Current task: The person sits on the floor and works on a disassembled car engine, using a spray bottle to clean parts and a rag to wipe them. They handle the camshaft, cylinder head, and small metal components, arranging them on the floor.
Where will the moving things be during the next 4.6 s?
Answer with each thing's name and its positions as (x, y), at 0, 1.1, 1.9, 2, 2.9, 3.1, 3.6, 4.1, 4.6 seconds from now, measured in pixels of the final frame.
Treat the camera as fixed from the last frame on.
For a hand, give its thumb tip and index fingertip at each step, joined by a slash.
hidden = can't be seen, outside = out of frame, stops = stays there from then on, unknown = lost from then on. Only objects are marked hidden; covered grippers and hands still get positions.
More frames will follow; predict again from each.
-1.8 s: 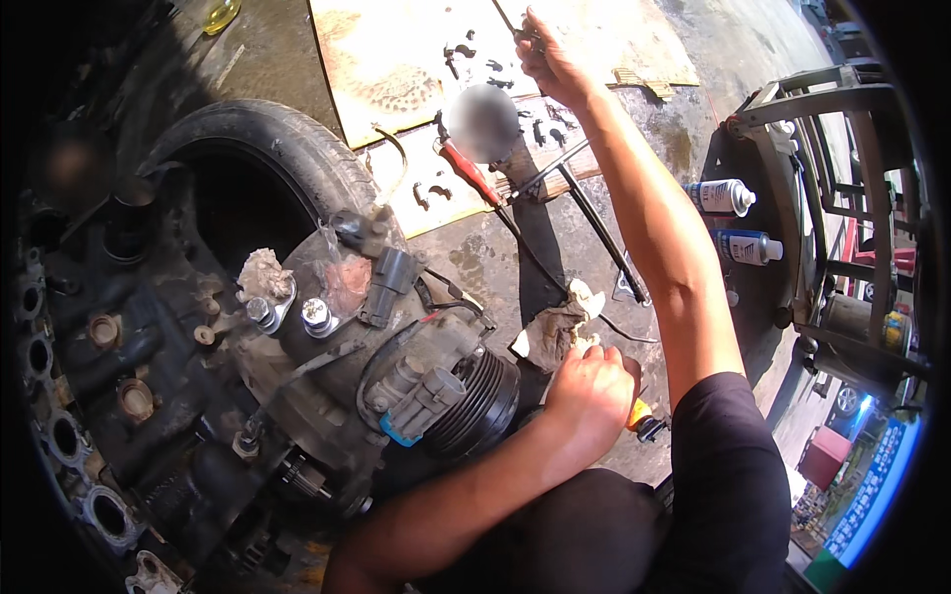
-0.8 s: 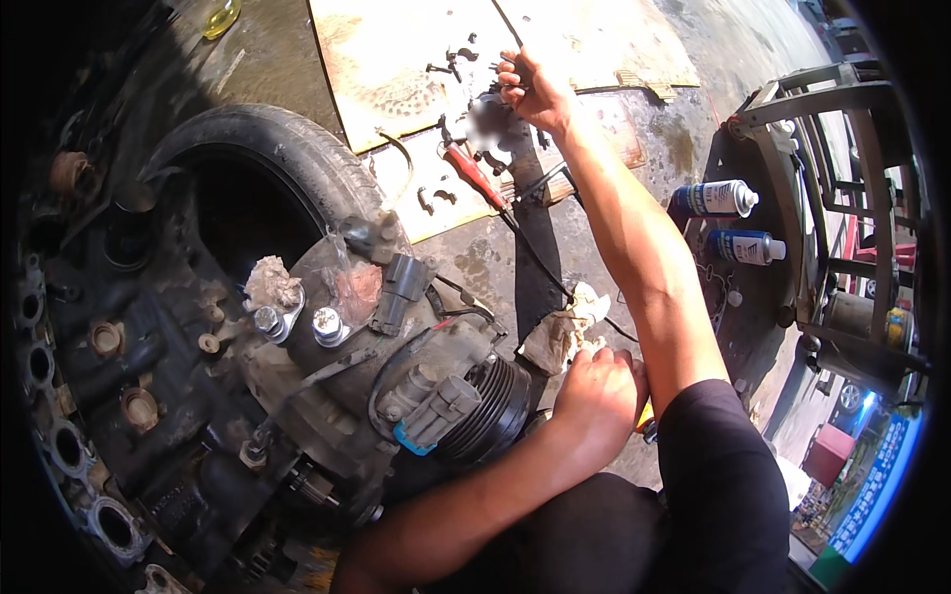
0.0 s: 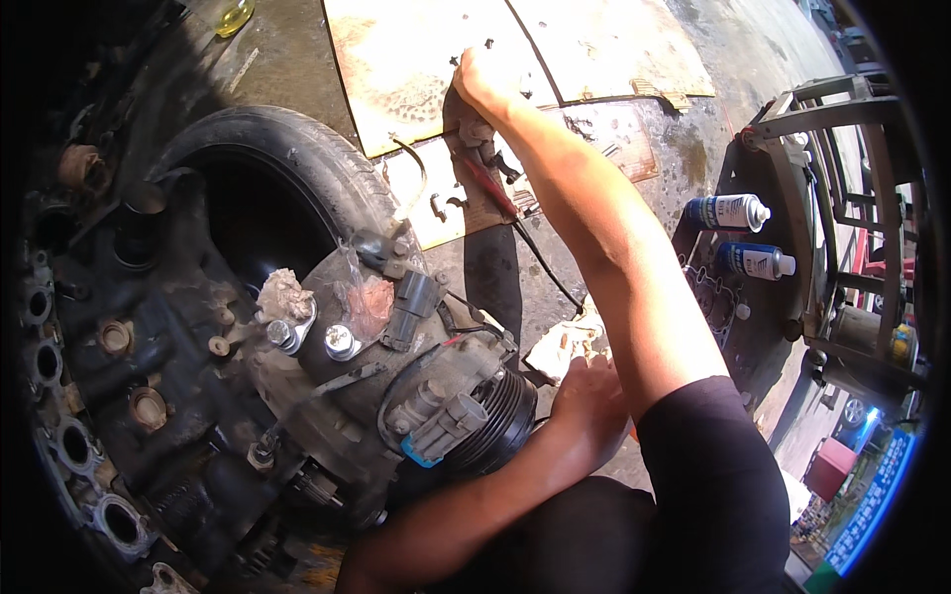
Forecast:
bunch of dark bolts: hidden (643, 259) (610, 319) (601, 321) (588, 299) (597, 308) (616, 337) (595, 305) hidden
blue and white spray can: (727, 212) (727, 212) (727, 212) (727, 212) (627, 385) (623, 376) (668, 381) (636, 350) (632, 365)
left hand: (618, 399)/(621, 390) (621, 283)/(622, 282) (596, 276)/(643, 282) (591, 278)/(638, 283) (592, 265)/(609, 269) (605, 273)/(618, 272) (639, 301)/(642, 310) (596, 264)/(612, 278) (589, 256)/(590, 288)
right hand: (458, 62)/(468, 59) (673, 191)/(655, 232) (747, 278)/(760, 260) (720, 255)/(759, 227) (618, 385)/(650, 320) (612, 377)/(645, 317) (715, 358)/(684, 296) (625, 382)/(642, 337) (627, 389)/(643, 345)

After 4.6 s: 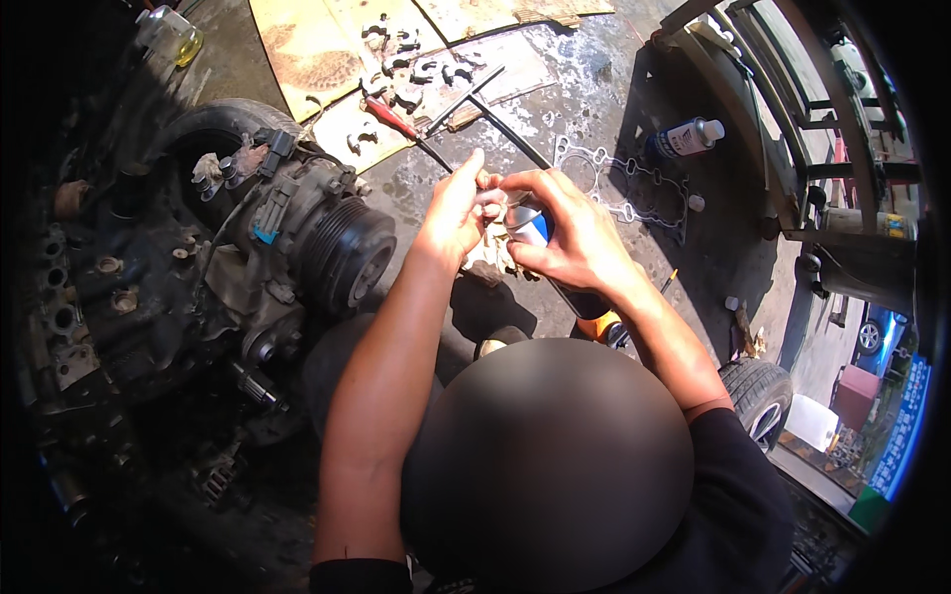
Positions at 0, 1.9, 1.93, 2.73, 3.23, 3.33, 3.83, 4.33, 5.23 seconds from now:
blue and white spray can: (529, 224) (543, 218) (543, 219) (553, 229) (535, 232) (531, 253) (541, 237) (548, 202) (557, 201)
left hand: (474, 147)/(483, 174) (500, 196)/(500, 201) (501, 195)/(499, 196) (501, 171)/(503, 192) (454, 145)/(471, 162) (456, 144)/(475, 158) (469, 148)/(480, 165) (484, 181)/(488, 184) (509, 216)/(510, 209)
right hand: (518, 239)/(509, 183) (537, 234)/(529, 175) (539, 234)/(530, 175) (547, 254)/(534, 196) (531, 263)/(515, 206) (529, 266)/(512, 211) (536, 262)/(519, 207) (542, 237)/(529, 180) (548, 226)/(537, 173)

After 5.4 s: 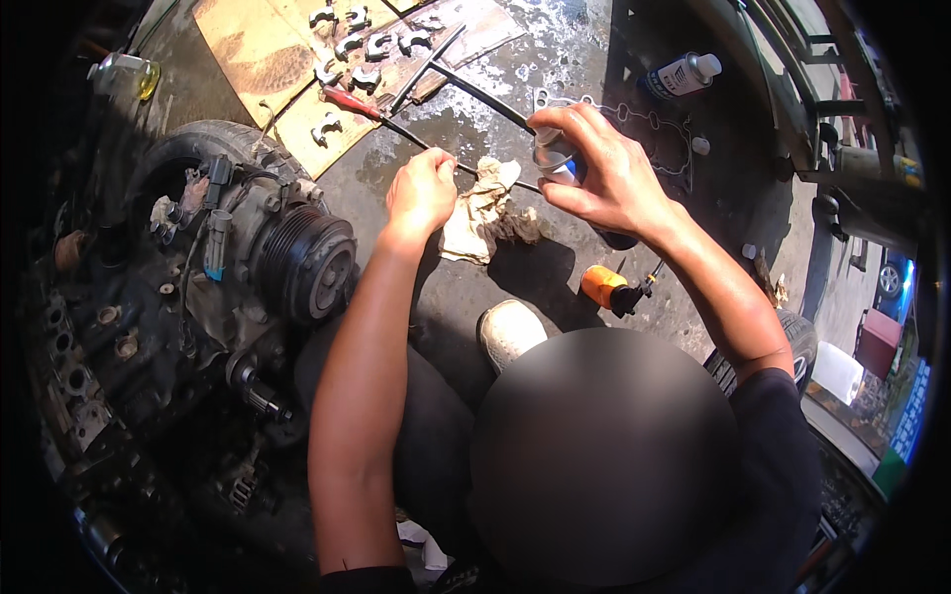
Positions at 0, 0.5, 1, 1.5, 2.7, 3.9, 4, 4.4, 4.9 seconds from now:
blue and white spray can: (568, 168) (571, 212) (506, 162) (530, 169) (492, 140) (520, 143) (515, 148) (493, 139) (465, 121)
dirty white rag: (475, 214) (475, 214) (475, 214) (475, 214) (475, 214) (475, 214) (475, 214) (475, 214) (449, 250)
left hand: (464, 168)/(453, 166) (549, 199)/(546, 186) (522, 151)/(503, 150) (554, 172)/(462, 70) (506, 168)/(494, 105) (530, 173)/(529, 108) (524, 176)/(524, 112) (507, 163)/(497, 95) (492, 121)/(422, 78)
right hand: (556, 182)/(539, 122) (589, 188)/(565, 103) (521, 214)/(535, 139) (594, 182)/(524, 176) (585, 93)/(548, 74) (594, 94)/(564, 80) (608, 95)/(576, 71) (596, 100)/(557, 80) (494, 203)/(501, 156)

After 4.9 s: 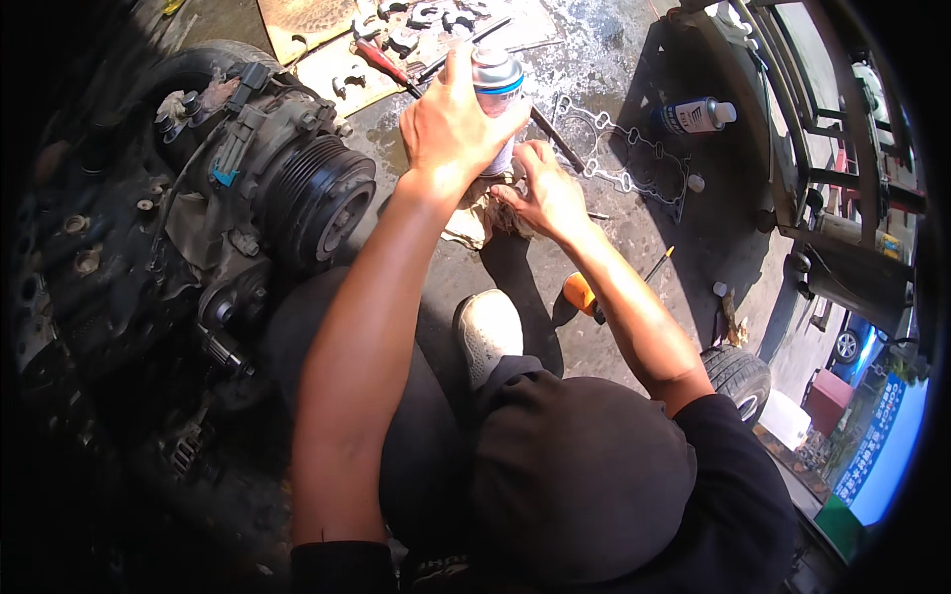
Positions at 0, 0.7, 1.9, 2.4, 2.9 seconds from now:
bunch of dark bolts: hidden hidden hidden (225, 501) (223, 527)
blue and white spray can: (496, 104) (516, 119) (528, 123) stops
dirty white rag: (475, 217) (632, 136) (579, 190) hidden hidden
left hand: (529, 109)/(474, 50) (541, 145)/(500, 90) (520, 238)/(516, 255) (153, 476)/(181, 435) (193, 498)/(186, 482)
right hand: (499, 190)/(517, 148) (641, 94)/(635, 127) (624, 123)/(623, 113) (203, 466)/(187, 446) (231, 534)/(203, 524)

